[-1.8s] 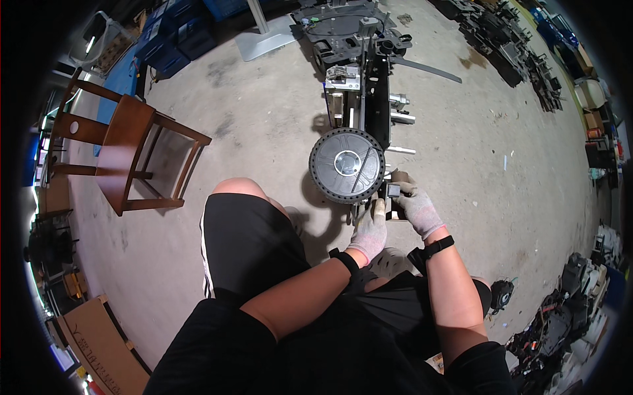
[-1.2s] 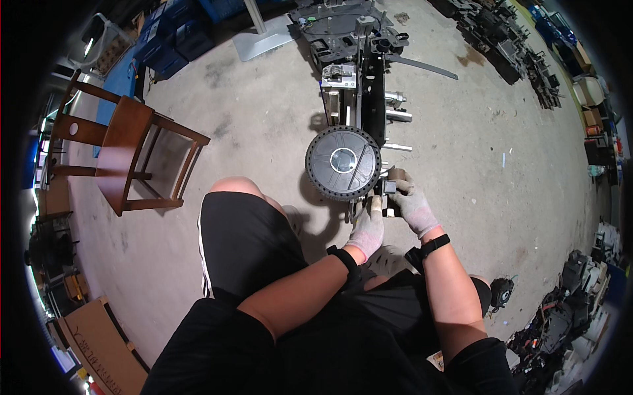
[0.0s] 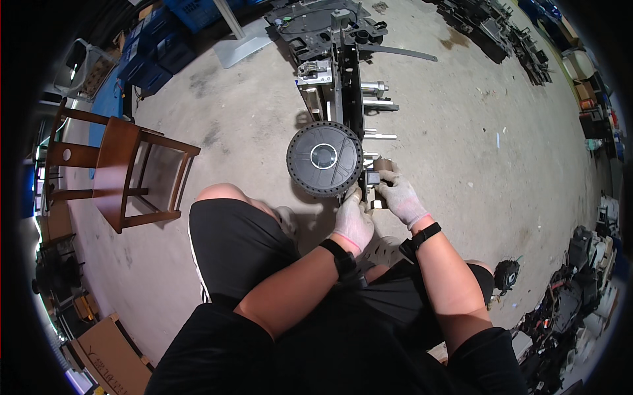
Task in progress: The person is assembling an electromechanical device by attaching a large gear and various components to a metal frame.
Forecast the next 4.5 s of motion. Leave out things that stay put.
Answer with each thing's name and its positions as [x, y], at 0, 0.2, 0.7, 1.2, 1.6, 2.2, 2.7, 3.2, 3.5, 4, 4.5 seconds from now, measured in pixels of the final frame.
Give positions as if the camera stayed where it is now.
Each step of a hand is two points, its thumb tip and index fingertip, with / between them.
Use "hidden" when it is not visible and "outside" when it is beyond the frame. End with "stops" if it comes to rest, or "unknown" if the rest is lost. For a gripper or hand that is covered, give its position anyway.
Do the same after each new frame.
dark metal robot chassis with wheel: [344, 123] [343, 123] [338, 115] [341, 112] [344, 113] [328, 113] [339, 144] [336, 160] [341, 155] [343, 154] [346, 147]
small brown metal bracket: [381, 181] [380, 180] [376, 172] [377, 171] [379, 172] [361, 177] [367, 213] [353, 226] [356, 221] [359, 228] [357, 230]
left hand: [360, 189]/[365, 185] [364, 190]/[366, 182] [357, 190]/[354, 174] [355, 189]/[354, 170] [362, 189]/[359, 175] [343, 197]/[339, 170] [346, 194]/[342, 191] [337, 213]/[344, 219] [335, 207]/[340, 211] [339, 207]/[344, 214] [341, 220]/[340, 214]
right hand: [379, 186]/[372, 180] [378, 184]/[375, 173] [375, 175]/[386, 146] [378, 175]/[384, 149] [377, 174]/[386, 149] [356, 182]/[374, 153] [357, 227]/[382, 200] [340, 236]/[360, 204] [353, 219]/[369, 197] [352, 225]/[367, 203] [352, 229]/[365, 208]

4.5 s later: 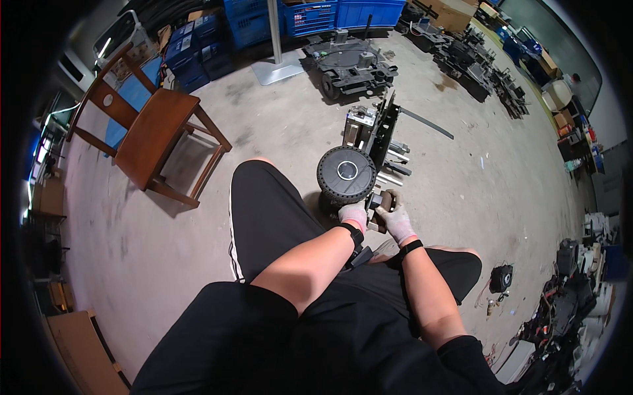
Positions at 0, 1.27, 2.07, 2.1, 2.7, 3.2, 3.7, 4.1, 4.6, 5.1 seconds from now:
small brown metal bracket: [383, 209] [380, 211] [380, 207] [381, 207] [383, 210] [384, 214] [385, 211] [385, 213] [420, 194] [474, 284]
left hand: [362, 213]/[361, 210] [361, 197]/[363, 204] [361, 199]/[365, 204] [361, 198]/[364, 203] [367, 201]/[367, 204] [368, 202]/[366, 199] [365, 199]/[369, 205] [365, 205]/[370, 206] [369, 210]/[376, 212] [333, 132]/[349, 135]
right hand: [379, 208]/[388, 191] [379, 205]/[389, 188] [378, 207]/[389, 188] [378, 207]/[389, 188] [380, 207]/[388, 189] [383, 203]/[387, 191] [380, 211]/[387, 198] [384, 209]/[389, 198] [428, 183]/[417, 180] [490, 284]/[482, 275]

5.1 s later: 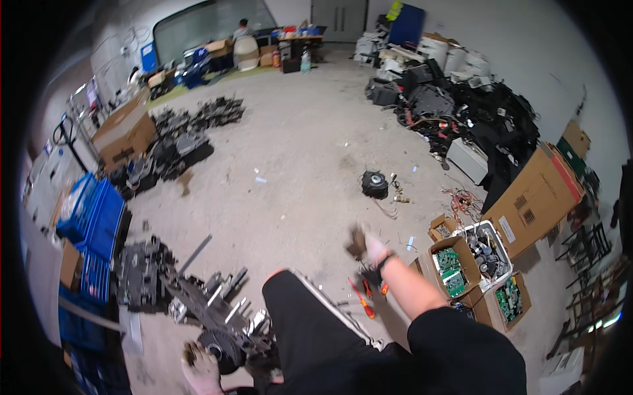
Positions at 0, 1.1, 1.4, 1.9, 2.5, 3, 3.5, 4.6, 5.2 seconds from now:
dark metal robot chassis with wheel: [220, 314] [220, 314] [220, 314] [220, 314] [214, 318] [214, 317] [213, 317] [215, 320] [202, 331]
left hand: [180, 355]/[185, 342] [147, 347]/[142, 335] [176, 350]/[181, 346] [194, 353]/[198, 349] [249, 354]/[251, 350] [256, 350]/[258, 351] [258, 353]/[255, 338] [244, 343]/[222, 334] [206, 371]/[194, 360]
right hand: [362, 225]/[351, 231] [327, 179]/[321, 188] [237, 241]/[241, 249] [228, 281]/[229, 286] [237, 330]/[256, 334] [244, 333]/[254, 337] [239, 329]/[250, 336] [253, 320]/[260, 317] [235, 343]/[233, 332]

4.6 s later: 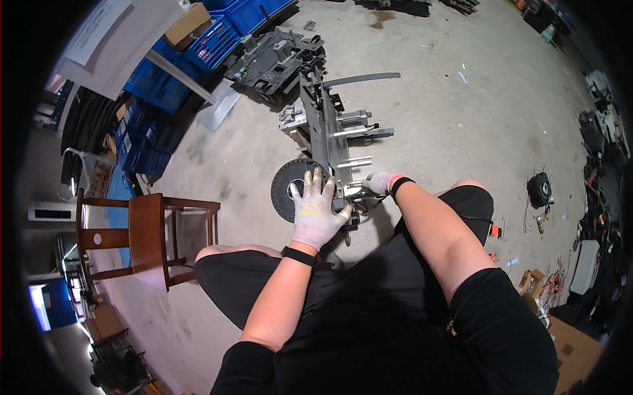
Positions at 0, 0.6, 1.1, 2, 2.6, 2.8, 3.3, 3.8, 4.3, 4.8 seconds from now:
dark metal robot chassis with wheel: [324, 153] [300, 153] [265, 165] [248, 178] [265, 171] [278, 166] [298, 160] [306, 159] stops
left hand: [346, 207]/[331, 179] [273, 199]/[270, 179] [217, 202]/[221, 197] [189, 201]/[196, 195] [212, 211]/[220, 208] [222, 210]/[229, 209] [250, 208]/[253, 209] [254, 217]/[258, 223] [276, 218]/[283, 226] [285, 214]/[282, 233]
right hand: [362, 185]/[368, 187] [328, 193]/[335, 180] [280, 188]/[288, 178] [288, 103]/[287, 98] [319, 109]/[325, 106] [338, 126]/[343, 123] [354, 135]/[367, 136] [386, 163]/[380, 157] [377, 166]/[383, 157] [379, 162]/[385, 162]

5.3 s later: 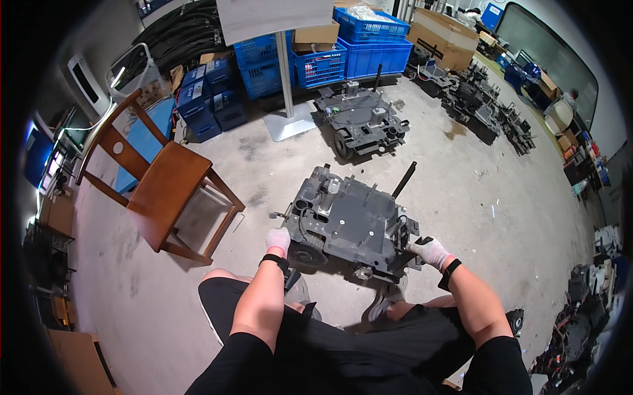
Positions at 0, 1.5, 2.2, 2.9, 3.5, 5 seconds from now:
dark metal robot chassis with wheel: [353, 221] [362, 188] [368, 193] stops
left hand: [284, 230]/[283, 235] [315, 146]/[321, 150] [328, 164]/[316, 154] [327, 161]/[315, 152] [324, 161]/[310, 152] [315, 155]/[306, 152]
right hand: [409, 249]/[411, 254] [436, 160]/[439, 169] [427, 152]/[431, 163] [417, 167]/[424, 177] [428, 160]/[442, 160] [428, 156]/[445, 159]

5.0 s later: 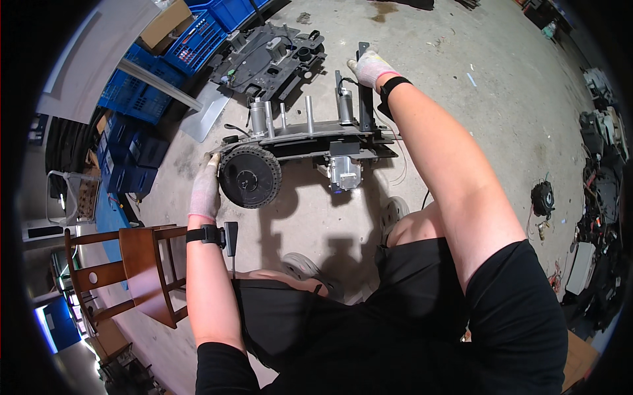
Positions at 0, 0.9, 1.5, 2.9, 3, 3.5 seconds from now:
dark metal robot chassis with wheel: [302, 147] [304, 145] [298, 130] [295, 124] [296, 117] [295, 136]
left hand: [214, 155]/[212, 152] [243, 161]/[211, 156] [255, 166]/[215, 170] [233, 131]/[202, 130] [234, 125]/[203, 124] [221, 121]/[206, 111]
right hand: [350, 60]/[376, 51] [354, 65]/[374, 62] [381, 61]/[383, 71] [393, 111]/[384, 116] [390, 111]/[382, 115] [377, 184]/[369, 171]

